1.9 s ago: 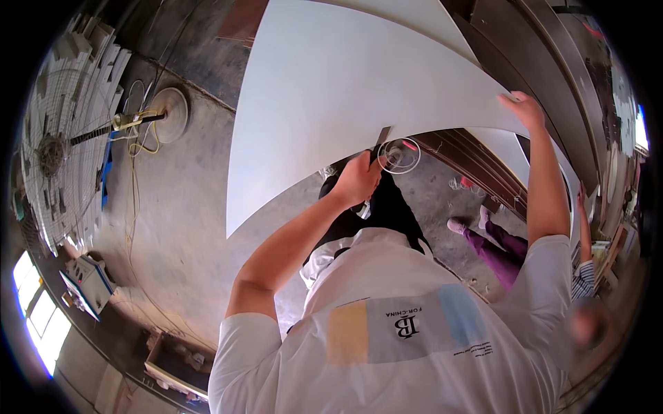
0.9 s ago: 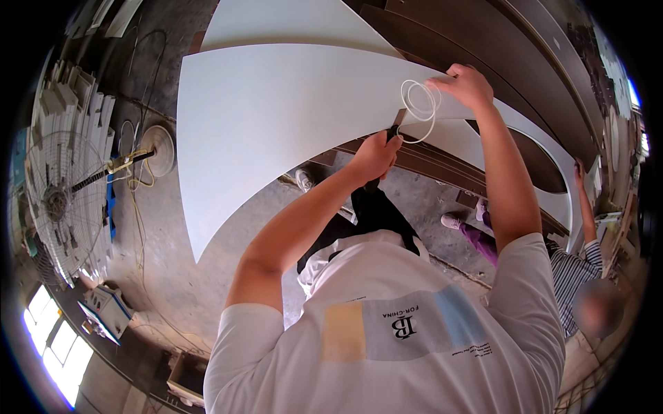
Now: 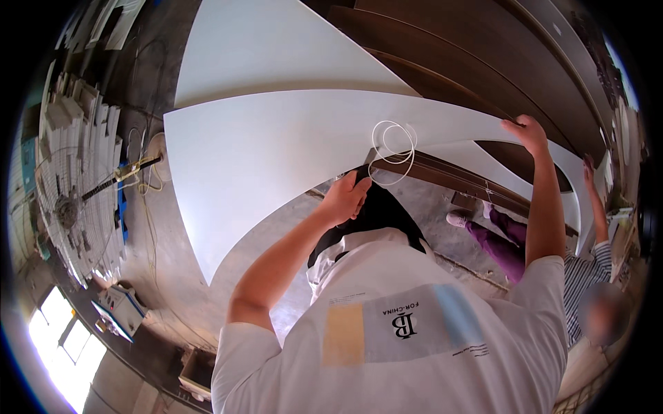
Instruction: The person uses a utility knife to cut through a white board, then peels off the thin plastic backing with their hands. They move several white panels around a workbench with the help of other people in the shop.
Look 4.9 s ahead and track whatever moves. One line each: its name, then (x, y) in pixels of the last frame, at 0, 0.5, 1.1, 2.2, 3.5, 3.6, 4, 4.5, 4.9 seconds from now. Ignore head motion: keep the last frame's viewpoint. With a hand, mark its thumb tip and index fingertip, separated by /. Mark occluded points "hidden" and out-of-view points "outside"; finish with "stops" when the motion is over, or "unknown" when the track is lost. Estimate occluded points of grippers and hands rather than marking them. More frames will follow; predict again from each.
black utility knife: (363, 173) (406, 156) (396, 200) (389, 188) (439, 169) (447, 168) (472, 166) (465, 166) (478, 165)
white arch-shaped panel: (414, 122) (443, 120) (441, 121) (432, 141) (445, 141) (449, 140) (456, 139) (448, 138) (457, 139)
thin curled white plastic strip: (395, 148) (418, 172) (444, 170) (439, 181) (458, 181) (462, 182) (479, 181) (473, 180) (485, 181)
left hand: (369, 179)/(361, 192) (414, 162)/(403, 172) (403, 219)/(398, 216) (391, 203)/(384, 209) (442, 183)/(434, 193) (450, 182)/(442, 191) (476, 178)/(466, 187) (468, 178)/(460, 187) (480, 176)/(471, 184)
right hand: (503, 125)/(517, 130) (499, 123)/(514, 126) (512, 127)/(521, 121) (510, 157)/(524, 138) (538, 150)/(543, 143) (538, 150)/(543, 144) (539, 150)/(543, 143) (555, 167)/(558, 162) (553, 165)/(557, 163)

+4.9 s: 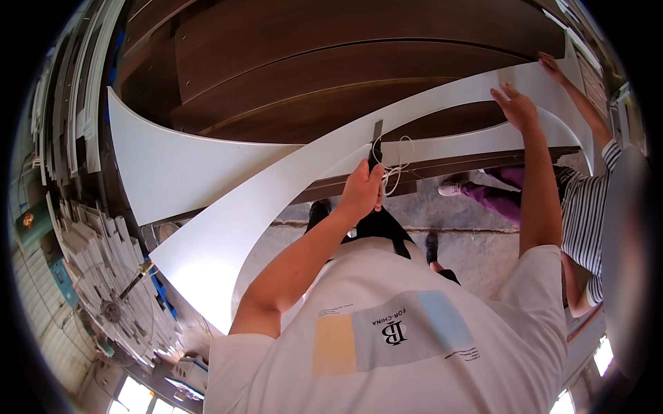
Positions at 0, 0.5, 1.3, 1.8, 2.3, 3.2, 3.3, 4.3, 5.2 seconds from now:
black utility knife: (375, 153) (414, 137) (462, 147) (379, 186) (407, 137) (430, 125) (432, 125) (290, 271) (238, 321)
white arch-shaped panel: (368, 128) (386, 118) (399, 110) (395, 112) (396, 109) (417, 103) (415, 104) (291, 157) (261, 145)
thin curled white plastic strip: (393, 166) (428, 152) (476, 168) hidden hidden hidden hidden hidden hidden
left hand: (381, 165)/(378, 177) (421, 148)/(417, 159) (463, 154)/(459, 164) (380, 198)/(381, 205) (410, 147)/(409, 157) (435, 136)/(431, 150) (437, 136)/(433, 150) (279, 279)/(284, 264) (236, 321)/(240, 317)
right hand: (493, 91)/(503, 84) (489, 90)/(501, 86) (491, 94)/(499, 88) (432, 107)/(470, 82) (459, 103)/(471, 81) (463, 111)/(468, 90) (463, 110)/(468, 90) (323, 158)/(289, 129) (303, 150)/(256, 121)

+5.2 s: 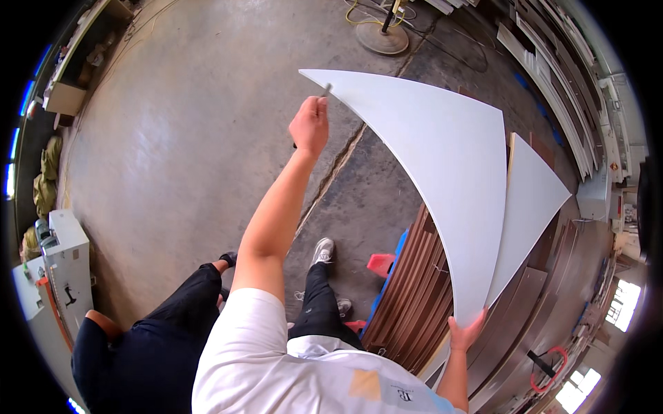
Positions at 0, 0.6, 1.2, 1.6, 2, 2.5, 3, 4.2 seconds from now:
black utility knife: (320, 99) (292, 99) (322, 115) (273, 79) (301, 78) (336, 136) (304, 79) (411, 201)
left hand: (324, 100)/(321, 105) (302, 86)/(297, 94) (330, 102)/(324, 108) (275, 74)/(275, 85) (302, 78)/(302, 70) (355, 119)/(363, 113) (305, 79)/(306, 70) (415, 203)/(430, 195)

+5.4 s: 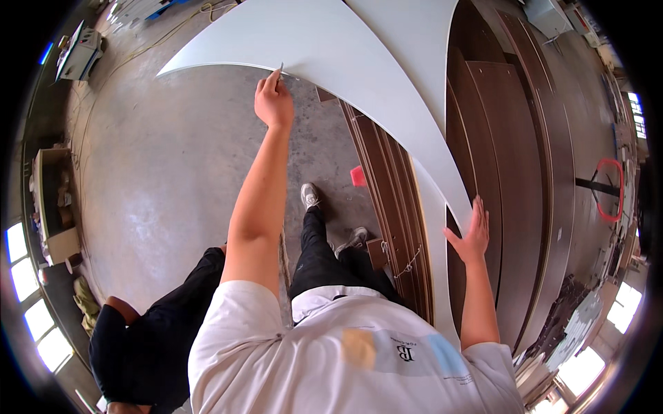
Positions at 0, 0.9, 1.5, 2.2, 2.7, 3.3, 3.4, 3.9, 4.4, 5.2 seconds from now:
black utility knife: (278, 80) (359, 227) (320, 277) (325, 128) (321, 119) (285, 140) (288, 140) (300, 153) (277, 128) (367, 207)
white arch-shaped panel: (445, 176) (446, 178) (433, 138) (453, 193) (452, 202) (425, 208) (424, 208) (424, 199) (429, 192) (426, 190)
left hand: (284, 85)/(285, 73) (366, 212)/(363, 207) (329, 264)/(330, 272) (333, 86)/(332, 97) (333, 81)/(329, 89) (290, 101)/(291, 108) (290, 101)/(290, 110) (303, 115)/(302, 122) (279, 124)/(276, 119) (388, 189)/(398, 180)
right hand: (444, 225)/(475, 194) (452, 223)/(477, 201) (471, 253)/(489, 241) (468, 272)/(488, 262) (464, 276)/(484, 266) (449, 279)/(470, 266) (446, 274)/(466, 260) (446, 264)/(464, 254) stops

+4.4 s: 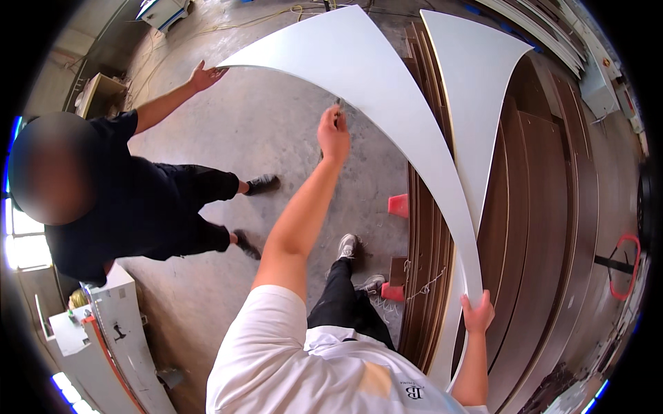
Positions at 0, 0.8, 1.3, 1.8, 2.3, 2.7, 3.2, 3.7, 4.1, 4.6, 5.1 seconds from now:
black utility knife: (337, 119) (401, 214) (354, 130) (392, 182) (393, 163) (420, 267) (422, 269) (373, 323) (385, 271) (418, 191) (397, 186)
white arch-shaped panel: (459, 223) (457, 219) (457, 230) (460, 233) (460, 241) (465, 253) (461, 250) (455, 209) (461, 224) (464, 282) (445, 279)
left hand: (340, 116)/(339, 110) (426, 202)/(437, 194) (368, 123)/(373, 113) (407, 182)/(410, 175) (397, 159)/(406, 149) (448, 274)/(466, 268) (441, 277)/(460, 273) (392, 320)/(383, 328) (403, 277)/(400, 277) (436, 189)/(430, 191) (415, 188)/(411, 188)
right hand: (462, 297)/(479, 294) (462, 294)/(478, 293) (460, 292)/(477, 293) (461, 292)/(477, 293) (459, 292)/(476, 291) (469, 288)/(477, 289) (476, 280)/(477, 280) (463, 332)/(488, 322) (453, 366)/(484, 357) (444, 377)/(476, 366) (428, 380)/(463, 371)

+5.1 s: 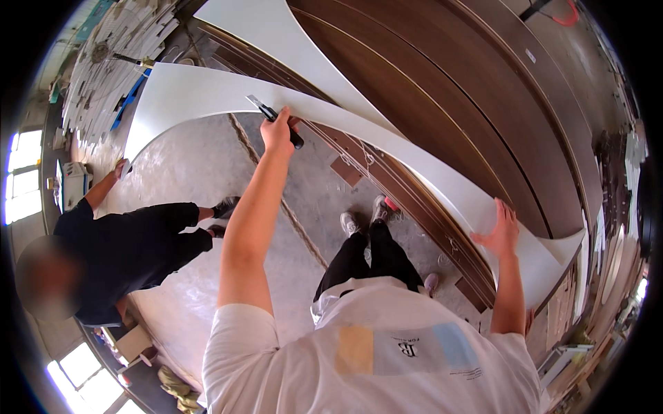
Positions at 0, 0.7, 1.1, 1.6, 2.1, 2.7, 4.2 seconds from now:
black utility knife: (273, 118) (249, 135) (249, 122) (357, 170) (312, 144) (320, 134) (396, 175)
white arch-shaped panel: (378, 137) (365, 123) (373, 130) (395, 143) (396, 146) (393, 147) (391, 152)
left hand: (285, 106)/(284, 109) (251, 131)/(243, 124) (247, 118)/(245, 110) (360, 158)/(364, 151) (316, 134)/(319, 123) (327, 139)/(328, 129) (410, 167)/(401, 178)
right hand: (478, 234)/(499, 198) (478, 235)/(499, 200) (476, 236)/(497, 200) (474, 236)/(496, 201) (473, 234)/(493, 198) (469, 231)/(491, 196) (465, 229)/(488, 196)

